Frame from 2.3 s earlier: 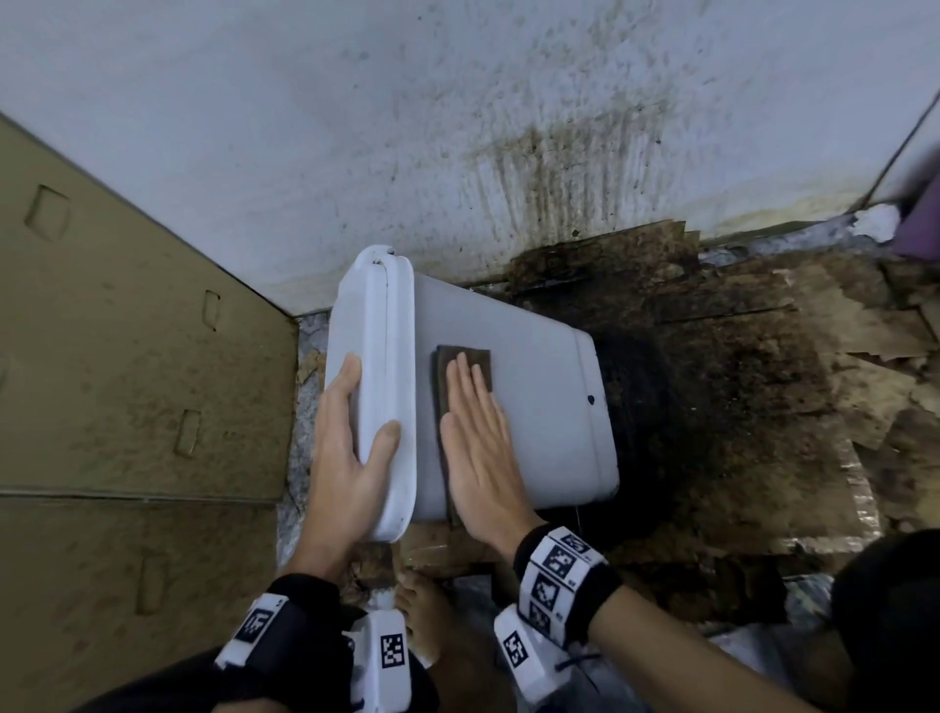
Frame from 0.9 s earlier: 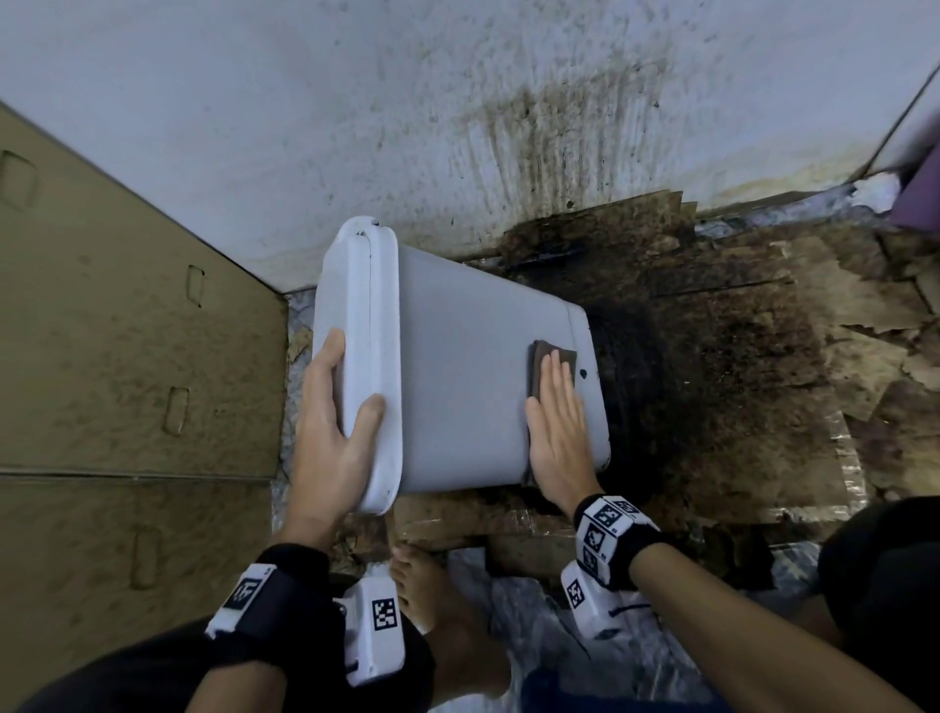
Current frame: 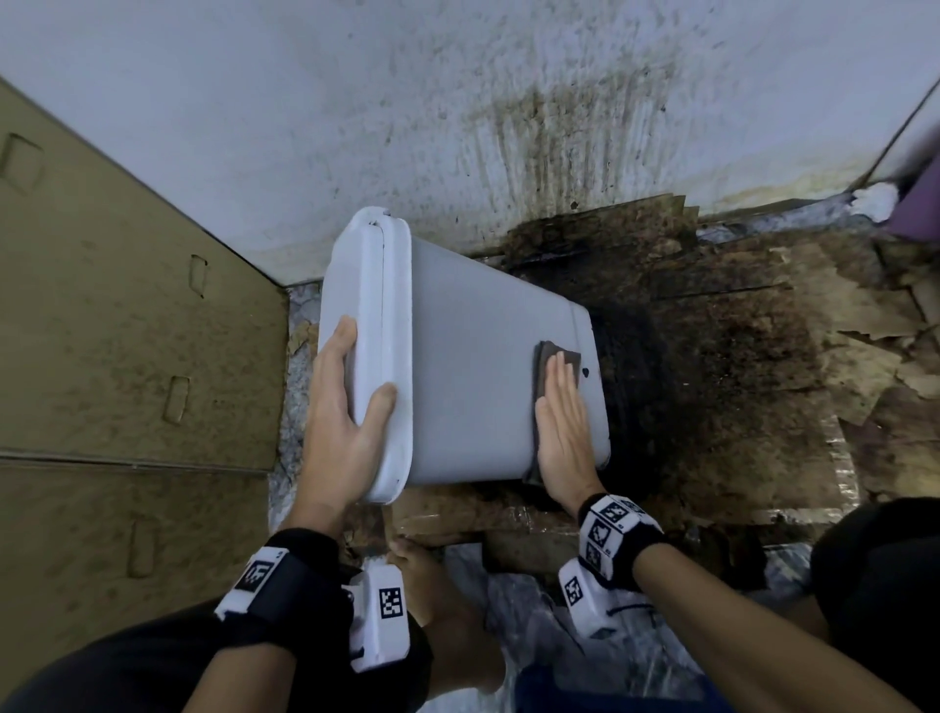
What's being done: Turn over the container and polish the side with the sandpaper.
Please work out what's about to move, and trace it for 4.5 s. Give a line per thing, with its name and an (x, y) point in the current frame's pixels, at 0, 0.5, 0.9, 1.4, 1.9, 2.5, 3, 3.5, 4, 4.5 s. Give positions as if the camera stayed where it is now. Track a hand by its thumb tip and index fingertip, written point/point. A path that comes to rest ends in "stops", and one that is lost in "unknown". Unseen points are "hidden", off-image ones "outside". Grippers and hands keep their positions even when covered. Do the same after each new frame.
folded dark sandpaper: (552, 388) (528, 394) (578, 408) (453, 386) (580, 408) (455, 389) (580, 401) (463, 386) (566, 399) (476, 386)
right hand: (543, 399)/(554, 360) (533, 412)/(534, 366) (575, 413)/(592, 383) (454, 429)/(454, 370) (571, 415)/(594, 390) (454, 416)/(458, 360) (572, 406)/(596, 383) (456, 418)/(464, 360) (552, 415)/(572, 375) (481, 427)/(481, 371)

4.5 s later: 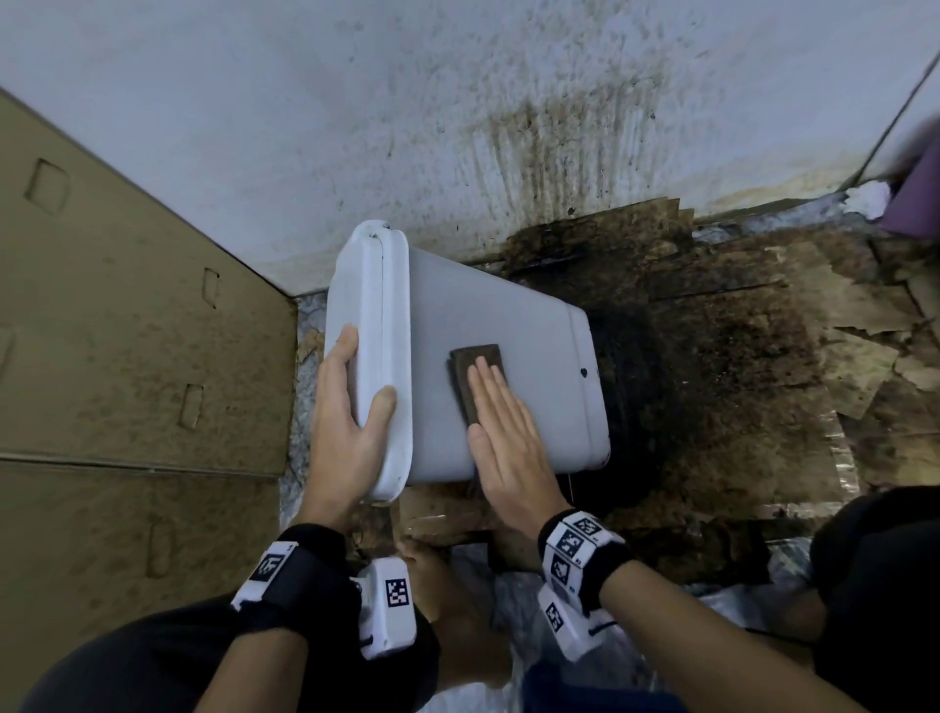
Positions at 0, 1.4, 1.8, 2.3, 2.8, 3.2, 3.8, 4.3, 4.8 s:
folded dark sandpaper: (476, 385) (545, 393) (471, 381) (537, 386) (541, 389) (517, 383) (565, 396) (466, 365) (511, 342)
left hand: (384, 386)/(355, 333) (387, 385)/(357, 329) (388, 385)/(358, 330) (392, 383)/(361, 327) (387, 384)/(357, 329) (394, 382)/(365, 325) (396, 384)/(366, 326) (409, 381)/(376, 322) (406, 383)/(373, 325)
right hand: (481, 424)/(480, 371) (525, 407)/(549, 371) (478, 418)/(476, 365) (522, 403)/(539, 366) (542, 412)/(549, 370) (499, 403)/(518, 360) (556, 413)/(572, 380) (458, 380)/(468, 334) (505, 360)/(516, 322)

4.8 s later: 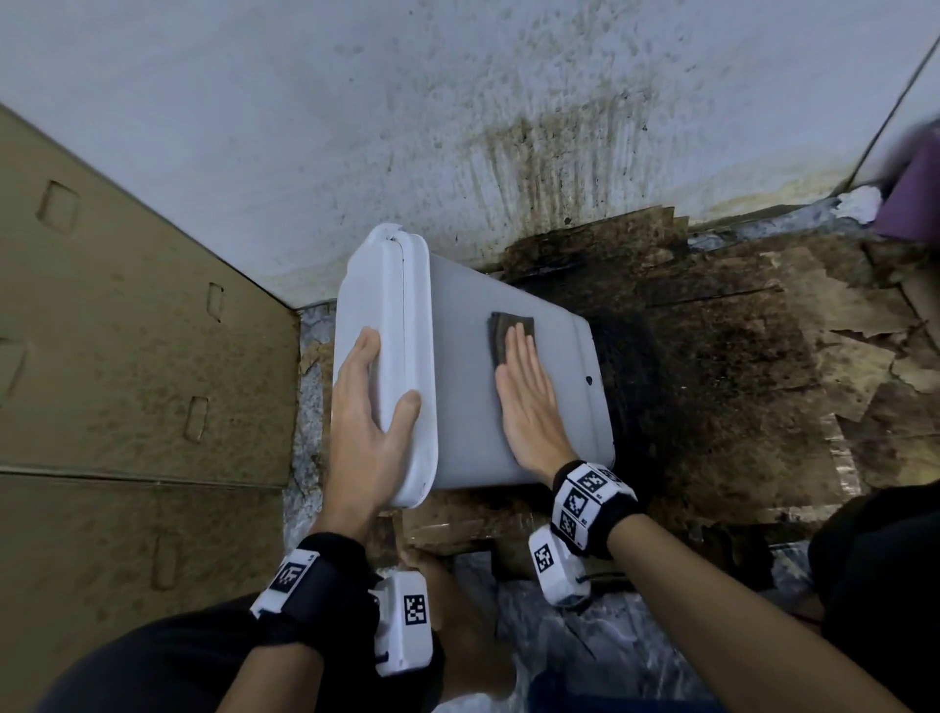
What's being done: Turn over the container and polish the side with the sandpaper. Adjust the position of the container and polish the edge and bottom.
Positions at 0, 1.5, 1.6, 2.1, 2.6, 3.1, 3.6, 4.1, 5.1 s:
gray plastic bin with white lid: (463, 375) (477, 366) (493, 367) (564, 366) (567, 362) (559, 366) (548, 362) (549, 358) (572, 379)
folded dark sandpaper: (510, 350) (559, 326) (571, 318) (640, 311) (669, 349) (640, 388) (656, 271) (662, 237) (752, 252)
left hand: (407, 391)/(373, 335) (503, 359)/(473, 297) (525, 354)/(489, 296) (492, 343)/(465, 301) (521, 354)/(496, 362) (507, 348)/(500, 320) (490, 393)/(467, 365) (469, 405)/(464, 373) (447, 389)/(432, 378)
right hand: (504, 368)/(514, 331) (573, 320)/(559, 286) (581, 322)/(564, 289) (675, 300)/(649, 302) (664, 327)/(659, 320) (645, 362)/(650, 352) (660, 231)/(652, 238) (670, 206)/(653, 244) (765, 249)/(737, 258)

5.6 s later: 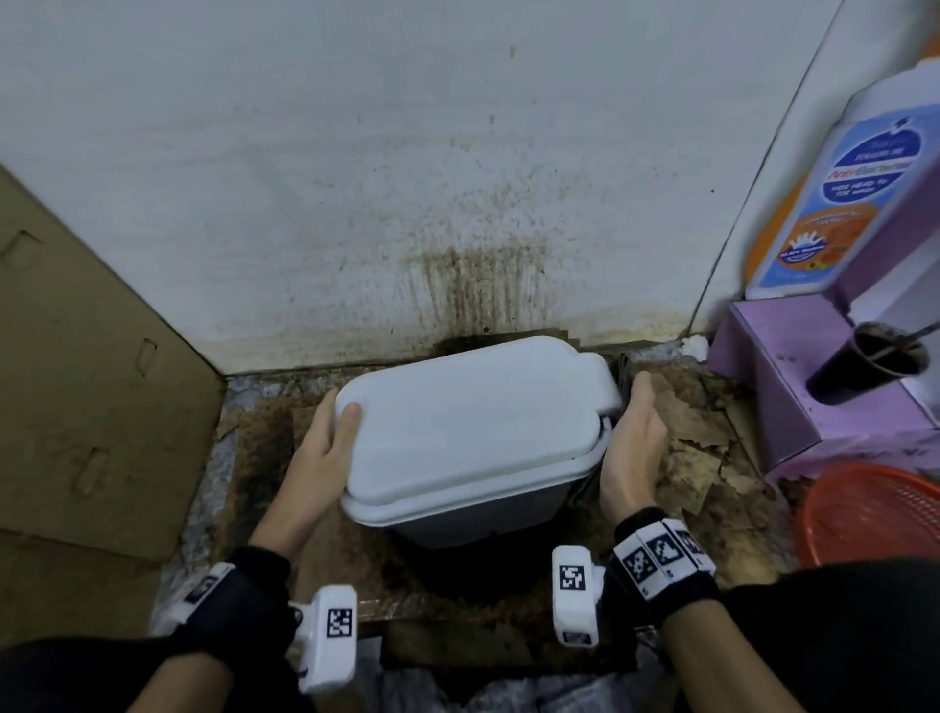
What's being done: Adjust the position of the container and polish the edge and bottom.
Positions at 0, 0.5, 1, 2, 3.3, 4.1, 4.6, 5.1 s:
gray plastic bin with white lid: (473, 444) (481, 456) (399, 454) (378, 443) (383, 432) stops
folded dark sandpaper: (623, 390) (651, 428) (538, 429) (410, 388) (433, 415) (405, 401) (408, 411) (424, 409)
left hand: (356, 402)/(361, 377) (367, 397)/(361, 372) (481, 384)/(452, 346) (382, 365)/(352, 319) (376, 367)/(337, 323) (385, 360)/(359, 323) (384, 363)/(354, 328) (369, 366)/(339, 327)
right hand: (639, 379)/(616, 380) (649, 417)/(624, 450) (533, 373)/(506, 402) (400, 407)/(410, 367) (440, 401)/(455, 368) (410, 393)/(423, 358) (417, 390)/(430, 357) (428, 391)/(444, 363)

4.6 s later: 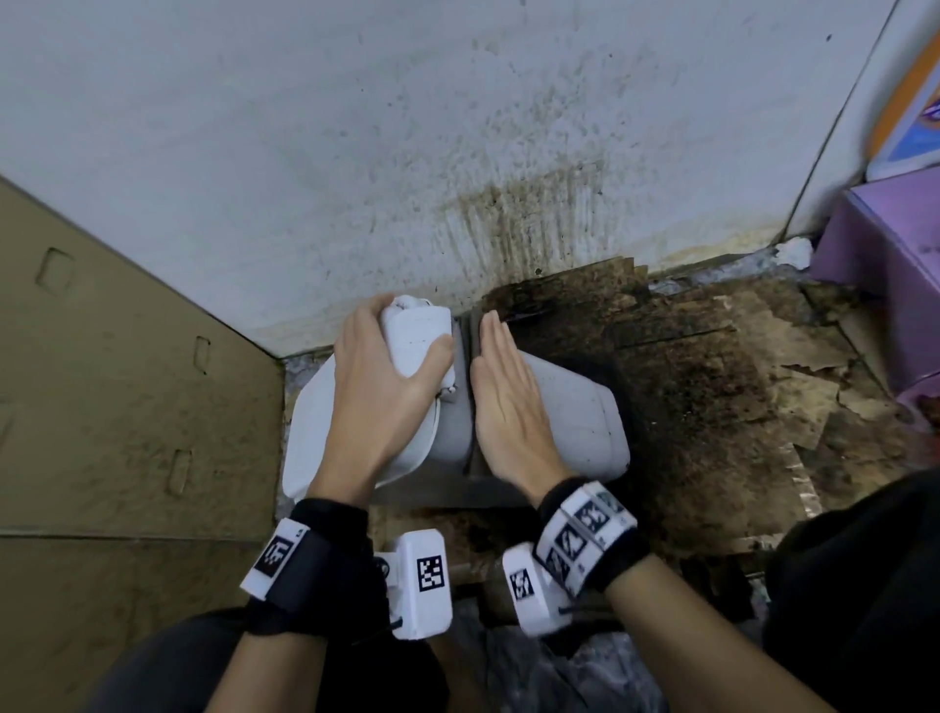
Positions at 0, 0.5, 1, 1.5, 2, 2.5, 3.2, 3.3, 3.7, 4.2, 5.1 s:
gray plastic bin with white lid: (452, 415) (451, 418) (460, 418) (465, 416) (470, 422) (466, 424) (460, 424) (457, 421) (456, 423) (465, 422) (466, 420)
folded dark sandpaper: (476, 385) (491, 379) (550, 392) (533, 393) (480, 384) (480, 390) (457, 379) (459, 371) (445, 388) (464, 387) (492, 392)
left hand: (443, 339)/(401, 303) (427, 346)/(384, 303) (431, 344)/(388, 302) (429, 352)/(386, 304) (427, 354)/(388, 308) (434, 357)/(394, 312) (441, 364)/(398, 316) (446, 358)/(404, 313) (425, 358)/(385, 315) (424, 352)/(381, 315) (390, 358)/(359, 312)
right hand: (483, 361)/(490, 320) (493, 359)/(506, 322) (554, 376)/(565, 348) (540, 373)/(552, 340) (490, 368)/(502, 322) (483, 366)/(497, 322) (473, 343)/(479, 308) (473, 326)/(474, 297) (459, 352)/(468, 319) (471, 377)/(481, 331) (493, 386)/(505, 341)

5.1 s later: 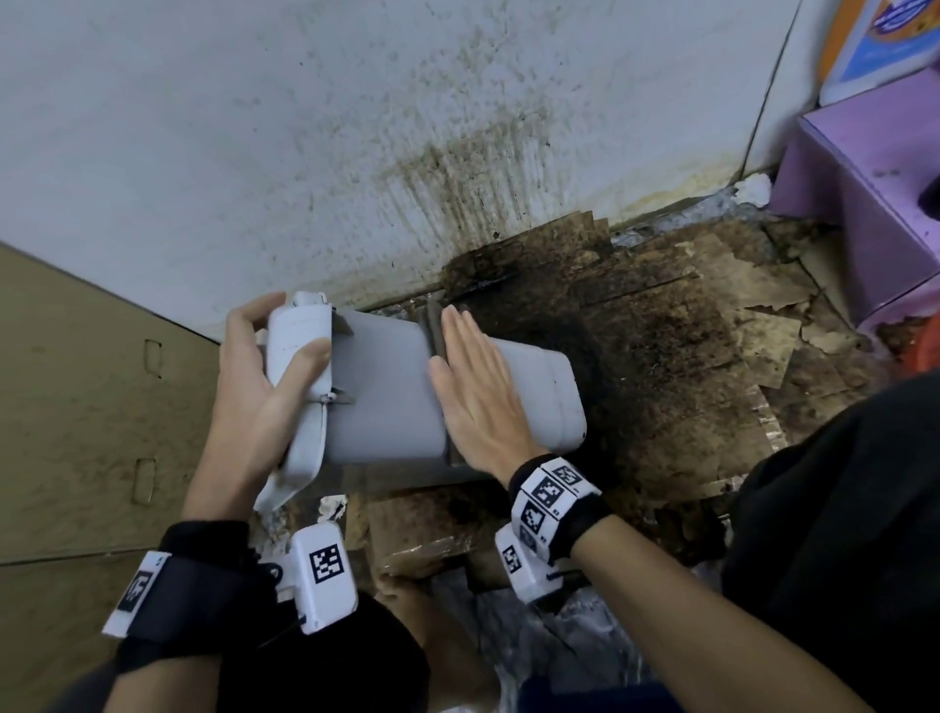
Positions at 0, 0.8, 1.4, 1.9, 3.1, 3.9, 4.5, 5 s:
gray plastic bin with white lid: (411, 400) (411, 393) (405, 393) (392, 395) stops
folded dark sandpaper: (441, 368) (541, 386) (413, 367) (531, 378) (416, 382) (449, 392) (444, 394) (475, 387)
left hand: (316, 345)/(284, 299) (306, 333)/(283, 288) (304, 340)/(275, 295) (273, 337)/(252, 298) (285, 340)/(263, 301) stops
right hand: (439, 361)/(452, 312) (540, 394)/(559, 360) (402, 384)/(427, 324) (531, 380)/(547, 346) (389, 428)/(426, 340) (430, 445)/(465, 363) (411, 447)/(449, 357) (450, 415)/(476, 352)

